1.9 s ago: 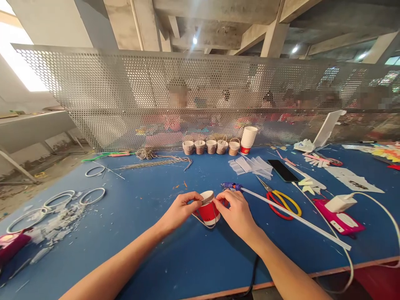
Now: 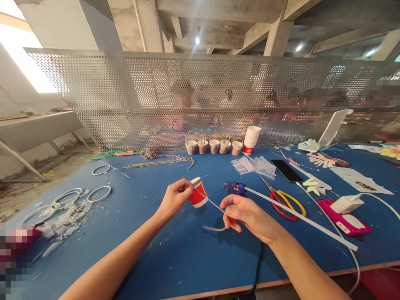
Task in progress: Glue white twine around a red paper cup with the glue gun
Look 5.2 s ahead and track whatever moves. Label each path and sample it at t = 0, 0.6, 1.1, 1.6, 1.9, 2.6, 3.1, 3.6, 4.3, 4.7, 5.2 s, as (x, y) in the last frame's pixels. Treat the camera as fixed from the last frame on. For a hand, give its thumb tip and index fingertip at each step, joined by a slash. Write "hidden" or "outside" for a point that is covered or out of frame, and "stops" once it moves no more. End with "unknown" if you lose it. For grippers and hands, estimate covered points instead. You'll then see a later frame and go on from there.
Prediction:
red paper cup: (198, 193) (195, 182) (201, 189) (204, 192) (204, 192) (205, 195) (206, 197) (206, 198) (205, 197) (205, 197) (205, 193)
white twine piece: (214, 205) (198, 205) (198, 207) (199, 209) stops
blue hot glue gun: (236, 187) (241, 191) (228, 187) (225, 202) (224, 204) (227, 202) (230, 196) (231, 195) (227, 199) (233, 189) (234, 190)
left hand: (190, 189)/(191, 193) (190, 184)/(191, 187) (197, 192)/(197, 196) (202, 195)/(201, 200) (202, 195)/(200, 200) (200, 195)/(201, 200) (200, 196)/(199, 201) (199, 196)/(197, 201) (200, 196)/(199, 199) stops
right hand: (225, 209)/(224, 209) (246, 201)/(250, 200) (226, 194)/(223, 200) (221, 204)/(225, 211) (220, 206)/(224, 212) (223, 203)/(227, 210) (227, 200)/(230, 209) (228, 200)/(231, 210) (225, 202)/(224, 207) (229, 191)/(230, 205) (234, 198)/(241, 199)

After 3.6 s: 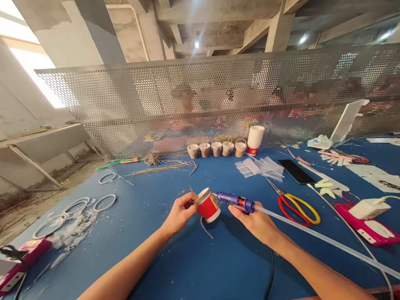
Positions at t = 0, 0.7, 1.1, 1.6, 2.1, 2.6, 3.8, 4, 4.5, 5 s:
red paper cup: (208, 206) (207, 205) (208, 205) (207, 200) (211, 202) (212, 211) (213, 220) (213, 220) (212, 210) (213, 214)
white twine piece: (202, 223) (202, 222) (202, 222) (201, 221) (202, 223) (205, 229) (211, 212) (212, 213) (210, 227) (209, 230)
left hand: (201, 204)/(199, 209) (202, 203)/(201, 207) (201, 203)/(200, 206) (200, 203)/(201, 206) (206, 209)/(208, 212) (206, 212)/(207, 218) (205, 215)/(205, 222) (204, 215)/(204, 223) (206, 215)/(214, 216) (209, 214)/(211, 218)
right hand: (231, 207)/(236, 218) (227, 210)/(227, 215) (233, 198)/(234, 212) (239, 204)/(246, 205) (216, 212)/(217, 215) (218, 212)/(218, 212) (219, 211)/(215, 205) (219, 212)/(212, 208) (221, 212)/(214, 214) (221, 211)/(218, 212)

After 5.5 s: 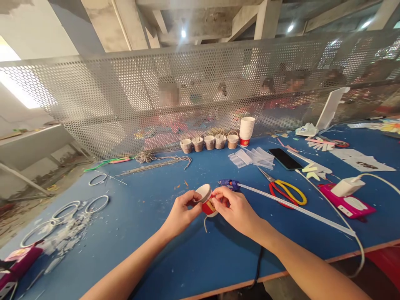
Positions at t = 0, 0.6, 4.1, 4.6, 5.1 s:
red paper cup: (207, 201) (199, 190) (164, 180) (166, 183) (171, 188)
white twine piece: (205, 219) (206, 213) (165, 199) (162, 202) (164, 205)
left hand: (201, 204)/(203, 207) (195, 194)/(194, 199) (157, 179)/(165, 178) (158, 188)/(161, 186) (163, 192)/(166, 191)
right hand: (215, 199)/(213, 200) (246, 205)/(249, 212) (135, 278)/(132, 272) (248, 228)/(254, 233) (221, 185)/(227, 189)

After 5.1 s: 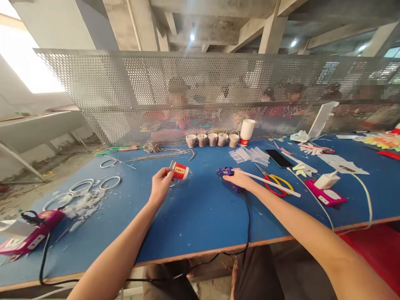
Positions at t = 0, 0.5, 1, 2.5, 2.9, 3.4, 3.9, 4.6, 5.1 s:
red paper cup: (179, 171) (185, 172) (191, 177) (197, 180) (198, 183) (198, 184) (198, 185) stops
white twine piece: (173, 184) (178, 177) (185, 173) (192, 179) (194, 183) stops
blue hot glue gun: (226, 173) (224, 171) (220, 174) (219, 183) (217, 186) (216, 187) (218, 184) (215, 187) (219, 182)
left hand: (173, 173)/(175, 173) (179, 174)/(181, 176) (184, 177)/(185, 180) (193, 184)/(195, 190) (195, 187)/(195, 191) stops
right hand: (221, 174)/(226, 178) (222, 175)/(221, 179) (218, 180)/(217, 181) (216, 193)/(219, 199) (215, 197)/(217, 201) (215, 196)/(217, 201) (217, 193)/(220, 200) (214, 197)/(219, 203) (216, 191)/(222, 200)

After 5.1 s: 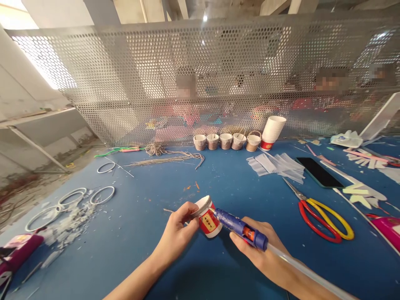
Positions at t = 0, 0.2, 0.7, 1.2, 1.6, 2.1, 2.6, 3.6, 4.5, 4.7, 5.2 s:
red paper cup: (208, 217) (208, 217) (207, 219) (206, 221) (204, 211) (199, 203) (207, 206) (215, 232) (215, 236) stops
white twine piece: (204, 209) (204, 210) (202, 209) (201, 208) (196, 203) (191, 201) (200, 205) (212, 221) (212, 224) stops
blue hot glue gun: (240, 227) (235, 238) (242, 227) (244, 219) (244, 192) stops
left hand: (198, 218)/(199, 221) (200, 218)/(201, 223) (195, 219)/(197, 221) (193, 219)/(195, 219) (195, 210)/(195, 211) (191, 206)/(192, 205) (202, 219)/(206, 207) (208, 225)/(211, 228) (207, 227)/(207, 235) stops
right hand: (234, 231)/(241, 245) (230, 241)/(237, 252) (236, 229)/(239, 241) (237, 223)/(244, 238) (239, 194)/(239, 196) (257, 210)/(269, 220) (208, 220)/(213, 217) (223, 224)/(223, 233) stops

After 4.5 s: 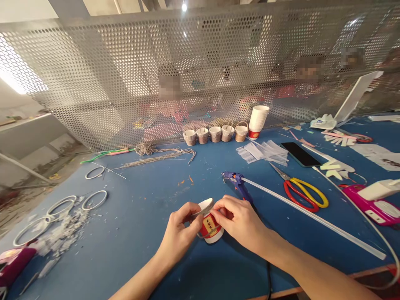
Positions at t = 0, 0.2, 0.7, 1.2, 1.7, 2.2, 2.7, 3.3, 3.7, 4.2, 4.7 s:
red paper cup: (209, 222) (210, 222) (210, 222) (211, 217) (209, 217) (211, 221) (204, 205) stops
white twine piece: (206, 212) (206, 211) (206, 212) (209, 215) (207, 216) (206, 217) (206, 228) (209, 228) stops
blue hot glue gun: (235, 179) (235, 179) (235, 179) (235, 179) (235, 179) (235, 179) (235, 179) (236, 180) (242, 203) (235, 215) (236, 217)
left hand: (202, 215)/(201, 222) (201, 215)/(201, 222) (202, 215)/(201, 224) (204, 217)/(206, 224) (206, 220)/(207, 224) (204, 221)/(204, 228) (197, 211)/(195, 216) (197, 208)/(195, 213) (199, 207)/(196, 213) (201, 207)/(199, 214) (201, 208)/(199, 215)
right hand: (216, 210)/(216, 218) (215, 209)/(217, 217) (217, 208)/(218, 217) (218, 212)/(210, 210) (216, 212)/(207, 212) (216, 209)/(209, 208) (238, 239)/(233, 237) (231, 187)/(229, 183) (235, 209)/(239, 217) (228, 221)/(237, 228) (228, 223)/(235, 227)

